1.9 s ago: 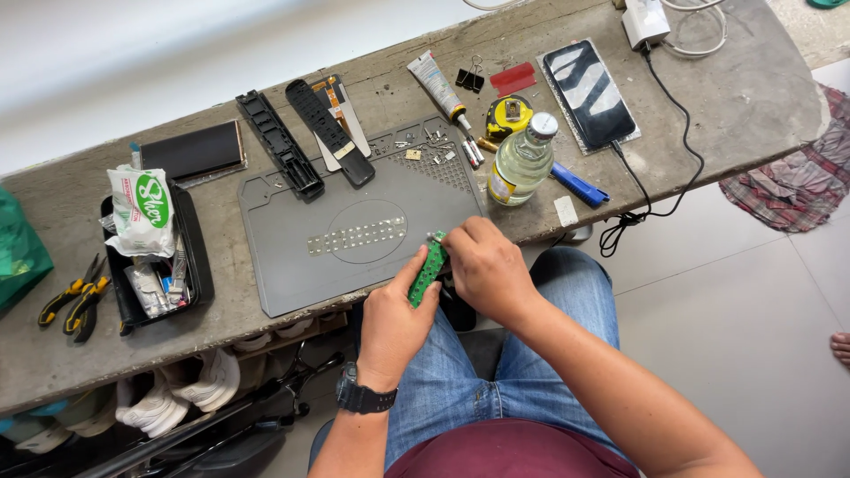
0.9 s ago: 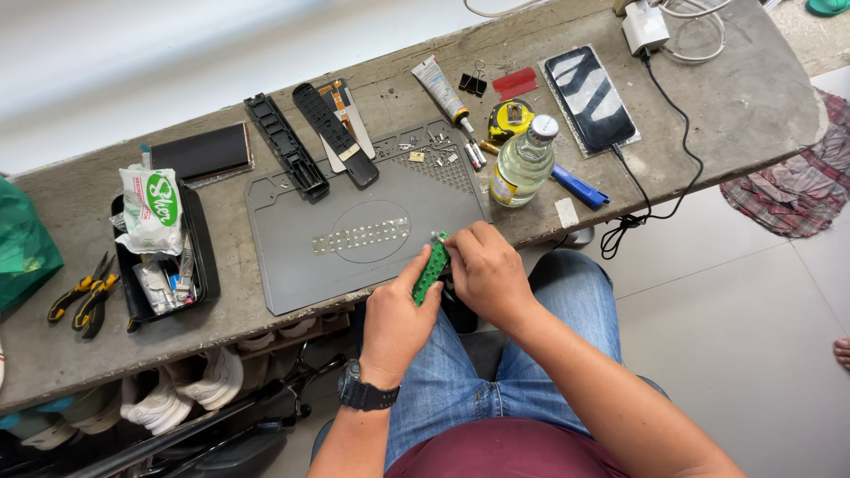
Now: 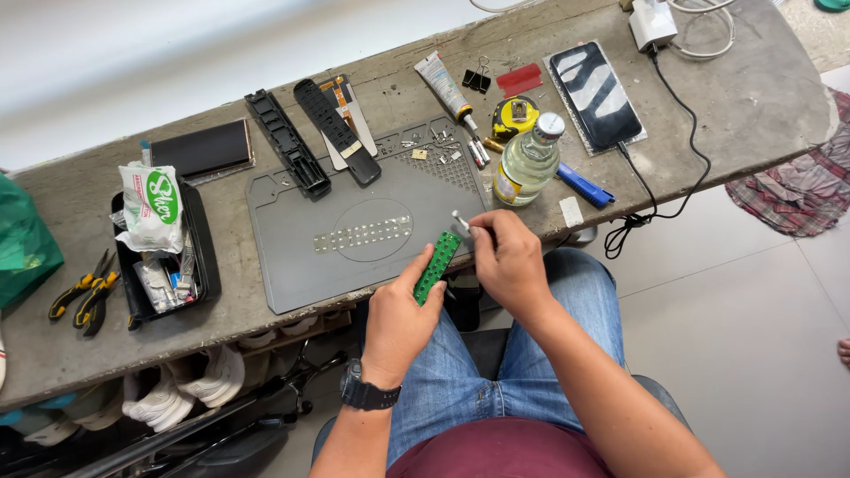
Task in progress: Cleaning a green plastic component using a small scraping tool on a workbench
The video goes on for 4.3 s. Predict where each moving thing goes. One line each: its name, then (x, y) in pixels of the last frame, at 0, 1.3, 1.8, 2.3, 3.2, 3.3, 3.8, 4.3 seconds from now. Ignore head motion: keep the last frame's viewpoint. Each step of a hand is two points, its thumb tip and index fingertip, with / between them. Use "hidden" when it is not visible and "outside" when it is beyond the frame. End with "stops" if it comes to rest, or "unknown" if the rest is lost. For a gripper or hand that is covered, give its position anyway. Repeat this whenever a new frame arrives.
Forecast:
small white swab-like scraping tool: (464, 223) (468, 244) (465, 245) (465, 241) (464, 246) (464, 243) (458, 249) (450, 259)
right hand: (478, 228)/(473, 227) (480, 248)/(471, 242) (473, 250)/(467, 245) (476, 247)/(469, 242) (472, 243)/(472, 243) (472, 242)/(477, 241) (469, 248)/(481, 256) (462, 258)/(475, 268)

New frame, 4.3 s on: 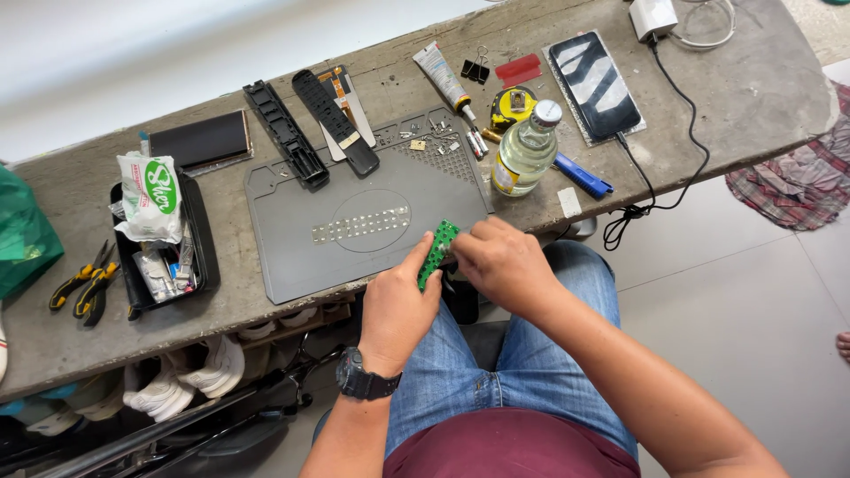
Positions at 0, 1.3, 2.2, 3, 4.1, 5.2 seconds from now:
green circuit board: (436, 258) (418, 251) (419, 252) (421, 251) (412, 248) (412, 247)
small white swab-like scraping tool: (448, 250) (439, 232) (444, 227) (425, 253) (442, 243) (412, 258)
left hand: (437, 276)/(433, 236) (415, 272)/(410, 241) (417, 272)/(413, 241) (417, 273)/(412, 242) (408, 275)/(393, 246) (407, 276)/(392, 255)
right hand: (459, 249)/(473, 258) (452, 238)/(445, 235) (457, 231)/(456, 235) (444, 258)/(435, 259) (456, 254)/(449, 242) (434, 264)/(418, 263)

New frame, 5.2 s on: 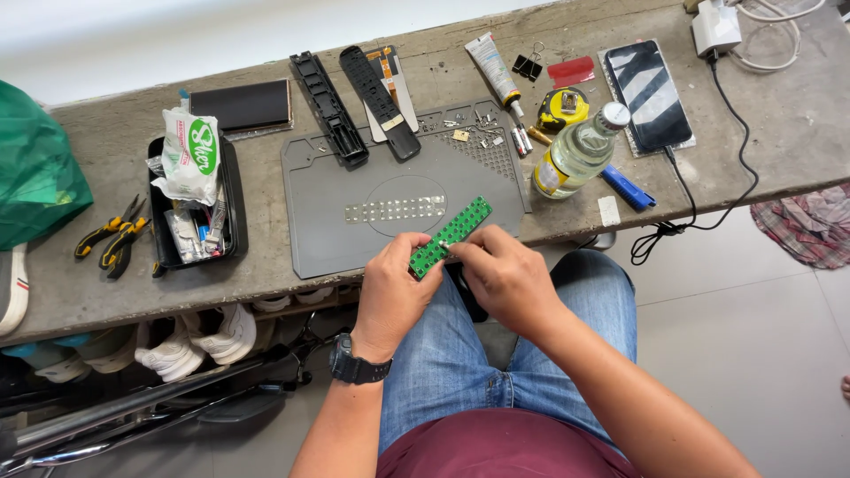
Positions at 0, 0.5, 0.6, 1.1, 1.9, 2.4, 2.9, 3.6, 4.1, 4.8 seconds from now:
small white swab-like scraping tool: (448, 248) (456, 237) (459, 232) (444, 251) (452, 238) (457, 233) (459, 231) (470, 223) (483, 211) (491, 200)
right hand: (469, 257)/(453, 254) (475, 246)/(464, 241) (478, 240)/(466, 235) (461, 258)/(450, 254) (469, 247)/(461, 242) (475, 241)/(465, 235) (472, 241)/(462, 233) (480, 231)/(473, 224) (489, 216)/(482, 212) (497, 203)/(490, 198)

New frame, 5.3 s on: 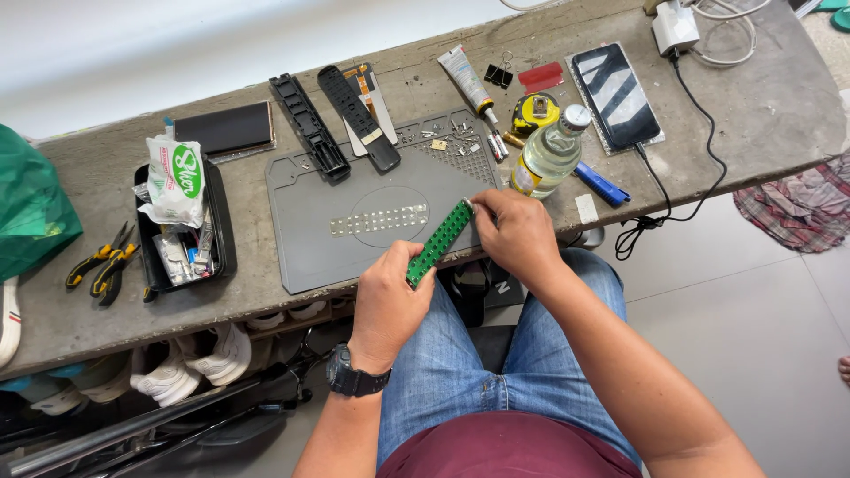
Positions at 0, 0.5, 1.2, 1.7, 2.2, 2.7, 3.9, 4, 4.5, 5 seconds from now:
small white swab-like scraping tool: (471, 204) (483, 202) (478, 217) (478, 217) (477, 218) (472, 224) (456, 245) (452, 250) (443, 264) (440, 263)
right hand: (478, 208)/(471, 205) (496, 204)/(485, 198) (485, 220)/(481, 216) (486, 221)/(483, 218) (485, 221)/(482, 217) (483, 228)/(478, 225) (461, 253)/(458, 248) (461, 257)/(457, 251) (454, 267)/(448, 263) (453, 265)/(446, 262)

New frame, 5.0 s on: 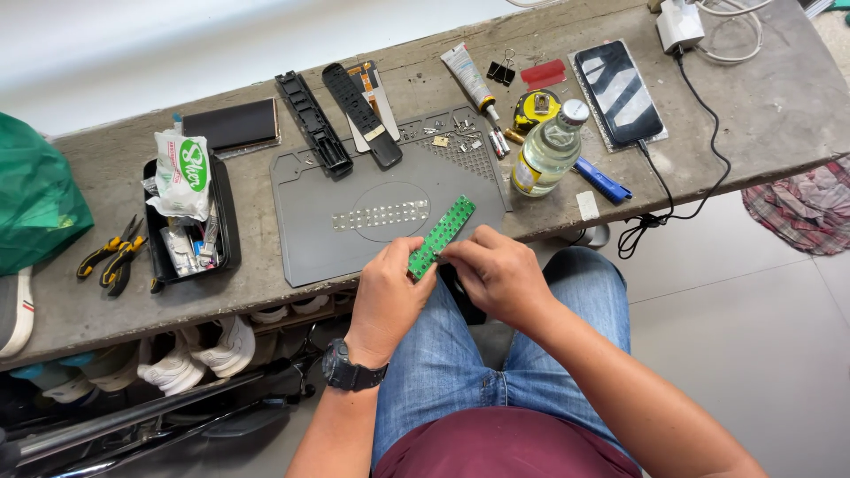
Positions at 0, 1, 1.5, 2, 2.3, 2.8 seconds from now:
right hand: (452, 258)/(446, 255) (446, 265)/(439, 267) (442, 260)/(431, 262) (440, 259)/(427, 261) (434, 266)/(420, 267) (452, 251)/(441, 254)

